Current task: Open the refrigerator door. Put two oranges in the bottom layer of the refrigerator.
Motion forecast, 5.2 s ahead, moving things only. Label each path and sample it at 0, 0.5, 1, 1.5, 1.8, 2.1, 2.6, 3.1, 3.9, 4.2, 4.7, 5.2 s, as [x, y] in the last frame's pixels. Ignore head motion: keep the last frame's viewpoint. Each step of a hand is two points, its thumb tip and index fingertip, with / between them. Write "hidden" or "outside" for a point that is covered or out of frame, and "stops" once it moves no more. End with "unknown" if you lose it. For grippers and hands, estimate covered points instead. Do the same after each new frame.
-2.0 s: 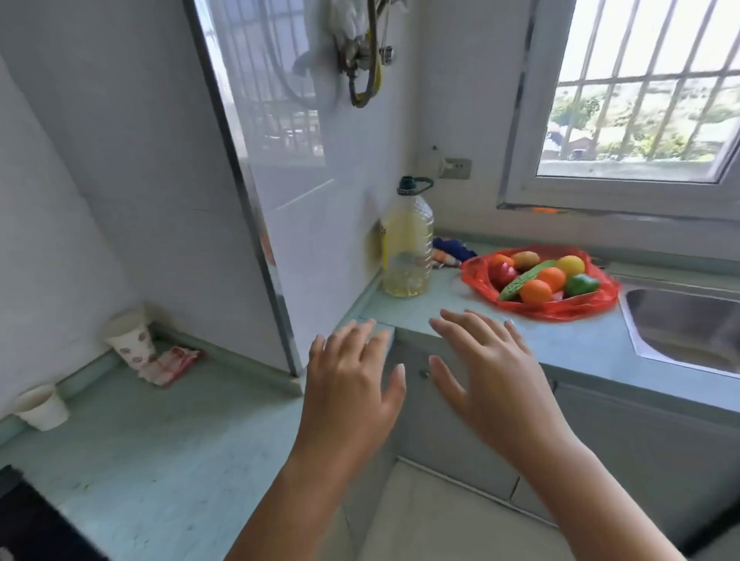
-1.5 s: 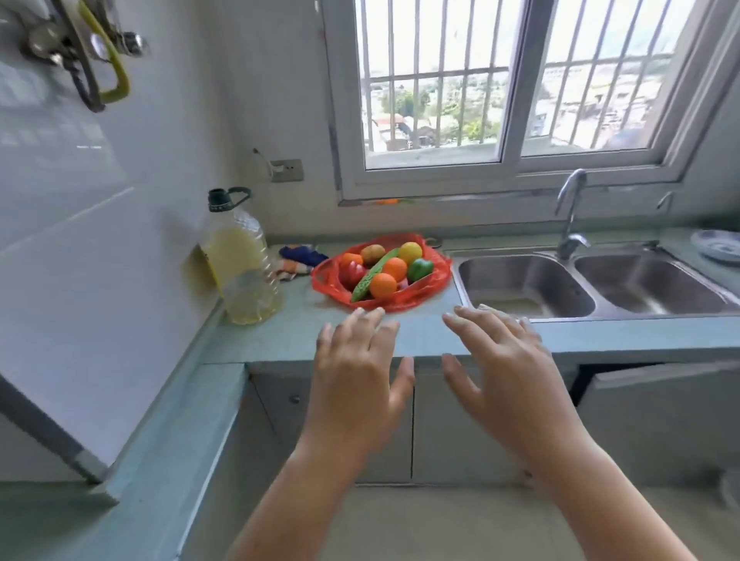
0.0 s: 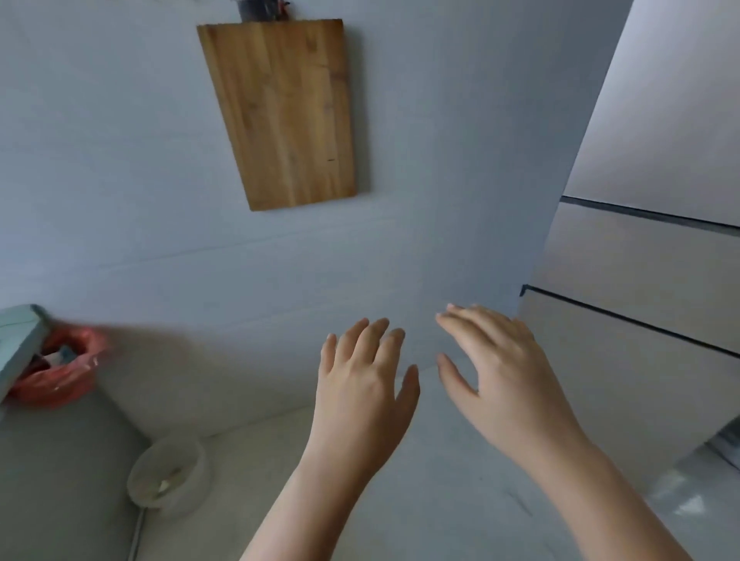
upper refrigerator door: [665, 110] [665, 110] [665, 110] [665, 110] [665, 110] [703, 54] [696, 54] [664, 88] outside outside outside outside
left hand: [409, 365]/[394, 337] [442, 239]/[437, 229] [480, 192]/[480, 188] [570, 146]/[573, 131] [590, 139]/[590, 127] [592, 139]/[593, 131] [589, 143]/[591, 131] [591, 175]/[599, 153] [646, 221]/[670, 203] [626, 205]/[654, 200] [623, 205]/[646, 198] [693, 236]/[722, 234]
right hand: [444, 350]/[444, 320] [463, 232]/[469, 224] [512, 175]/[520, 171] [583, 152]/[591, 148] [596, 148]/[603, 144] [597, 146]/[605, 143] [596, 150]/[608, 146] [587, 181]/[610, 175] [660, 232]/[701, 230] [656, 218]/[689, 212] [687, 202]/[727, 195] outside

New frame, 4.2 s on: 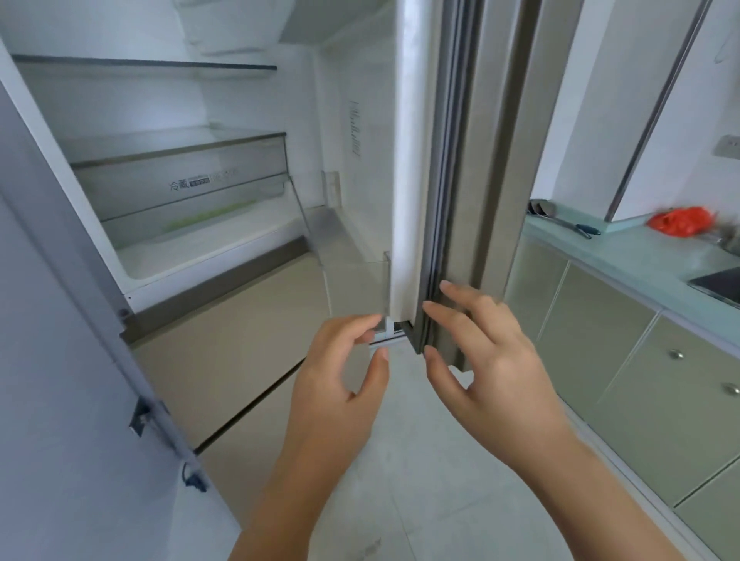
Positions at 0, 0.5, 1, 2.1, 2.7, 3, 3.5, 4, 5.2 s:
upper refrigerator door: [428, 168] [438, 144] [482, 148] [471, 113] [467, 116] [493, 124] hidden hidden hidden
left hand: [384, 349]/[388, 317] [342, 339]/[338, 308] [422, 317]/[417, 295] [547, 213]/[540, 206] [542, 195]/[539, 190] [585, 198]/[585, 190] [717, 245]/[731, 239] outside unknown
right hand: [432, 340]/[430, 307] [375, 287]/[378, 257] [465, 268]/[452, 242] [550, 199]/[561, 176] [553, 178]/[556, 167] [608, 186]/[615, 180] outside outside unknown

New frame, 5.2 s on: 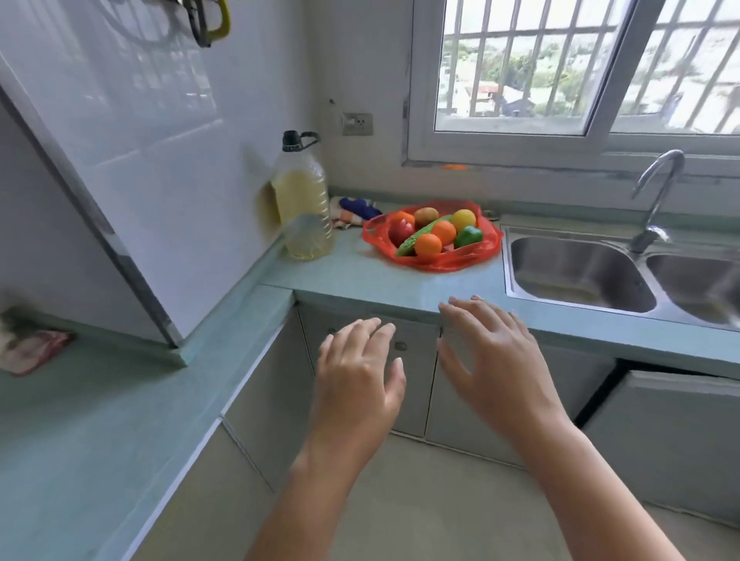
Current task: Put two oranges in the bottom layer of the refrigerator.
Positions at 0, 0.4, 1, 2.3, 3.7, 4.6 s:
orange: [428, 245] [428, 245] [428, 245] [432, 246] [489, 196] outside
orange: [444, 232] [444, 232] [444, 232] [443, 234] [523, 202] outside
left hand: [396, 358]/[388, 329] [415, 285]/[412, 271] [449, 225]/[448, 213] [438, 243]/[431, 230] [493, 200]/[496, 182] outside
right hand: [444, 339]/[443, 312] [447, 275]/[453, 257] [477, 214]/[480, 206] [438, 236]/[446, 221] [510, 207]/[533, 188] outside

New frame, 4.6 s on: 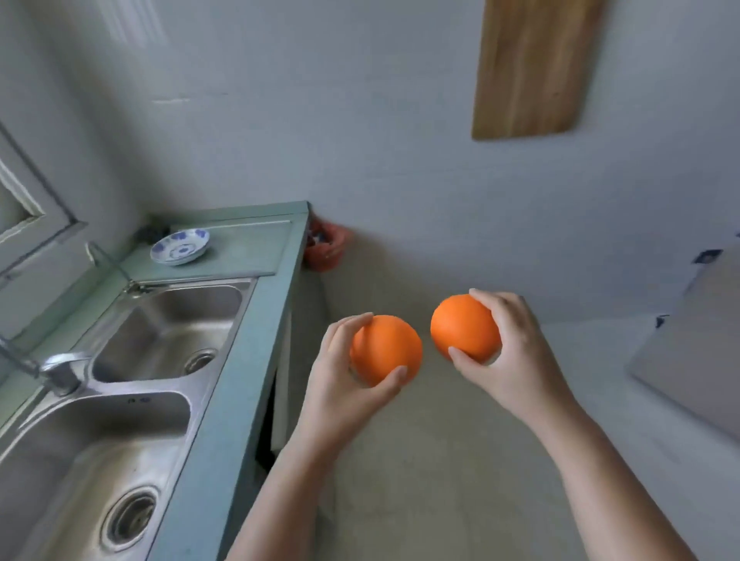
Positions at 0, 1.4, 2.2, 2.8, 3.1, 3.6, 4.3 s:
orange: [386, 350] outside outside outside outside outside outside
orange: [465, 329] outside outside outside outside outside outside
left hand: [409, 374]/[382, 314] outside outside outside outside outside outside
right hand: [452, 350]/[468, 293] outside outside outside outside outside outside

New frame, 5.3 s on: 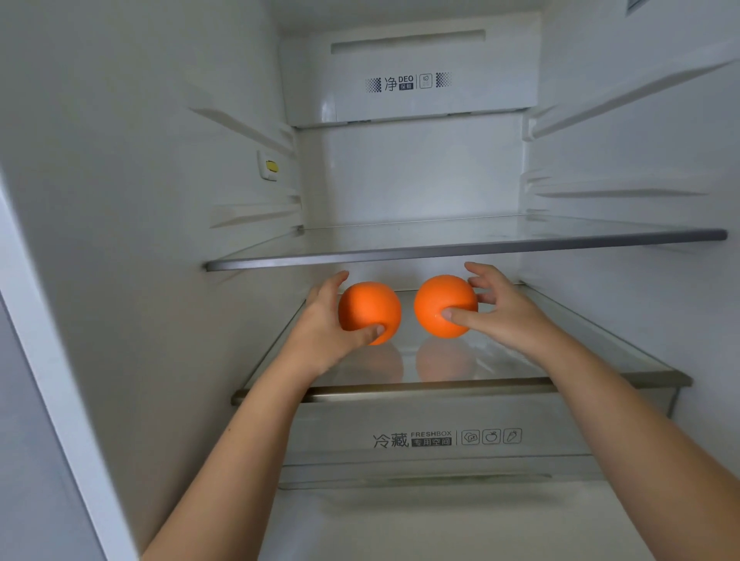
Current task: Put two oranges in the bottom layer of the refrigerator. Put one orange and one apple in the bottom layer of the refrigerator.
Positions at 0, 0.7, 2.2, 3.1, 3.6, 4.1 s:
orange: [370, 312] [352, 326] hidden hidden hidden hidden
left hand: [380, 327]/[347, 267] [360, 430]/[350, 384] unknown
right hand: [442, 310]/[462, 258] [424, 425]/[437, 380] unknown

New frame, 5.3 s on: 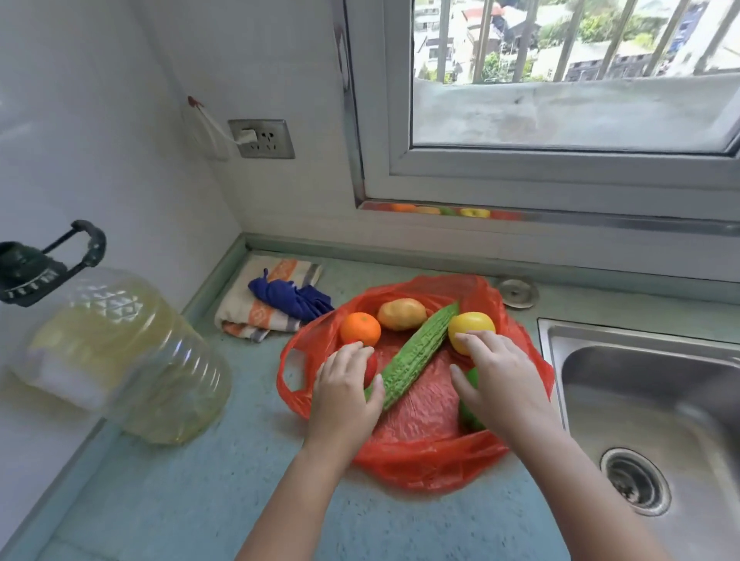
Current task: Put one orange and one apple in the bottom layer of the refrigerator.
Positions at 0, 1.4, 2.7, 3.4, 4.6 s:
small orange with green stem: [360, 330] [370, 325] outside hidden hidden
yellow apple: [471, 331] [464, 326] outside hidden hidden
left hand: [377, 375]/[371, 350] [383, 333]/[367, 303] outside unknown
right hand: [453, 373]/[460, 344] [445, 333]/[482, 309] outside unknown

